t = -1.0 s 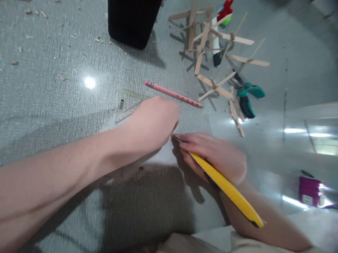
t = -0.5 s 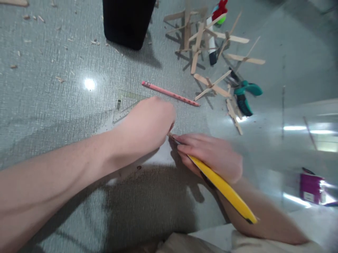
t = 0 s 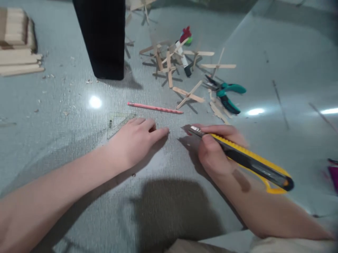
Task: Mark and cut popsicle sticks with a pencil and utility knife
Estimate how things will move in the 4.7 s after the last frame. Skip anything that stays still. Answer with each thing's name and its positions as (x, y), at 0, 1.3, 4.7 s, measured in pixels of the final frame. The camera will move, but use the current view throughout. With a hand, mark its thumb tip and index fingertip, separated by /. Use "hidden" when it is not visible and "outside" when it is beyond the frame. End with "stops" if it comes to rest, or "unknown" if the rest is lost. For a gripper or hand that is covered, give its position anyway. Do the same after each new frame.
yellow utility knife: hidden (221, 166) (203, 173)
left hand: (159, 139)/(165, 133) (152, 135)/(154, 139) (149, 137)/(153, 146)

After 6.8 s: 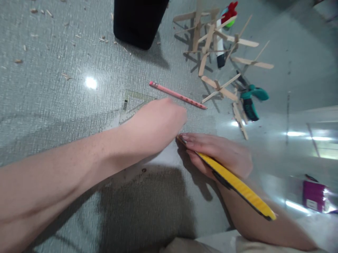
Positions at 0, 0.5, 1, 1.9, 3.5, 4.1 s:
yellow utility knife: hidden (222, 182) (244, 181) (233, 179) (191, 148) (191, 142)
wooden popsicle stick: hidden hidden (182, 140) hidden hidden (243, 206)

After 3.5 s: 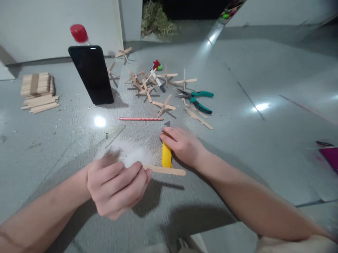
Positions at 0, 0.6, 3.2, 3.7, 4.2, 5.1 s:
wooden popsicle stick: hidden (160, 172) hidden (88, 139) (121, 167) (124, 168)
clear triangular ruler: (113, 136) (113, 136) (97, 167) (110, 170) (131, 176) (130, 179)
right hand: (164, 139)/(159, 140) (174, 176)/(167, 175) (98, 175)/(96, 166) outside (126, 177)/(127, 176) (126, 175)/(122, 176)

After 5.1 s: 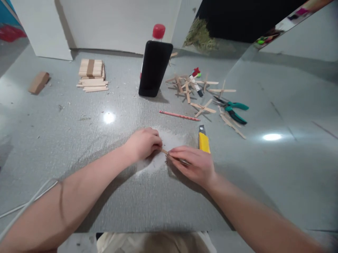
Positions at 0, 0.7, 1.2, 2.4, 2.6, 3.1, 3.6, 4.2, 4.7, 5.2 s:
wooden popsicle stick: (165, 152) (164, 152) (164, 151) (165, 150) (165, 151) (165, 150) (165, 151) (165, 150) (173, 147) (187, 164)
clear triangular ruler: (178, 160) (174, 156) (169, 169) (170, 167) (169, 167) (168, 167) (170, 168) (168, 166) (211, 159) (232, 170)
left hand: (158, 145)/(159, 150) (157, 147)/(160, 152) (158, 147)/(160, 153) (158, 147)/(161, 153) (158, 148)/(160, 153) (159, 147)/(160, 154) (159, 147)/(161, 153) (159, 147)/(161, 154) (165, 146)/(163, 149) (174, 174)/(175, 188)
right hand: (171, 157)/(168, 157) (170, 156)/(169, 159) (174, 162)/(164, 161) (173, 162)/(163, 158) (173, 162)/(163, 159) (173, 162)/(163, 158) (173, 163)/(166, 161) (171, 160)/(165, 160) (191, 155)/(192, 153) (203, 166)/(195, 159)

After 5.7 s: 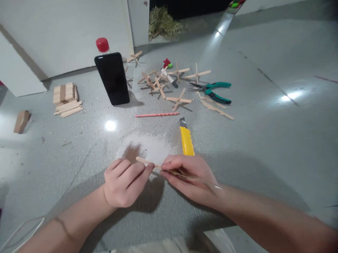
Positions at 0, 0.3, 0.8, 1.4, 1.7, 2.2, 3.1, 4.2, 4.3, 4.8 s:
clear triangular ruler: (190, 178) (187, 180) (181, 188) (194, 168) (191, 169) (179, 162) (183, 159) (182, 163) (183, 167) (182, 187)
left hand: (145, 170)/(153, 168) (150, 164)/(151, 167) (143, 166)/(149, 166) (105, 130)/(106, 130) (89, 123)/(89, 123) (157, 167)/(154, 162) (156, 173)/(158, 174) (149, 167)/(154, 173) (146, 166)/(153, 170) (143, 161)/(148, 163)
right hand: (162, 174)/(162, 174) (161, 173)/(160, 174) (161, 172)/(159, 175) (166, 171)/(166, 170) (164, 173)/(165, 172) (161, 165)/(161, 167) (163, 169)/(165, 170) (162, 171)/(164, 173) (161, 169)/(162, 172) (157, 185)/(157, 181)

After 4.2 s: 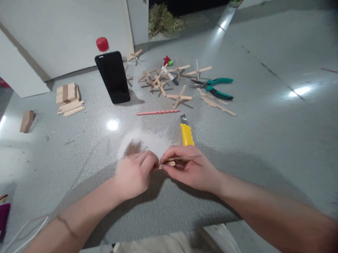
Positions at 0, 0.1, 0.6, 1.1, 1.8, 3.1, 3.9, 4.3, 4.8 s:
wooden popsicle stick: (161, 165) (160, 164) (154, 165) (156, 164) (155, 163) (160, 170) (170, 175) (171, 149) (155, 156)
clear triangular ruler: (182, 159) (183, 163) (182, 181) (179, 161) (178, 160) (174, 154) (193, 194) (191, 148) (176, 155)
left hand: (150, 163)/(155, 169) (147, 163)/(153, 166) (143, 158)/(148, 159) (150, 165)/(152, 161) (149, 164)/(153, 163) (155, 166)/(157, 165) (161, 172)/(164, 177) (124, 132)/(120, 132) (154, 159)/(159, 148)
right hand: (162, 167)/(164, 168) (162, 165)/(163, 168) (157, 180)/(157, 176) (157, 176)/(159, 167) (157, 174)/(159, 167) (161, 173)/(160, 163) (168, 170)/(160, 166) (164, 157)/(162, 152) (156, 168)/(155, 163)

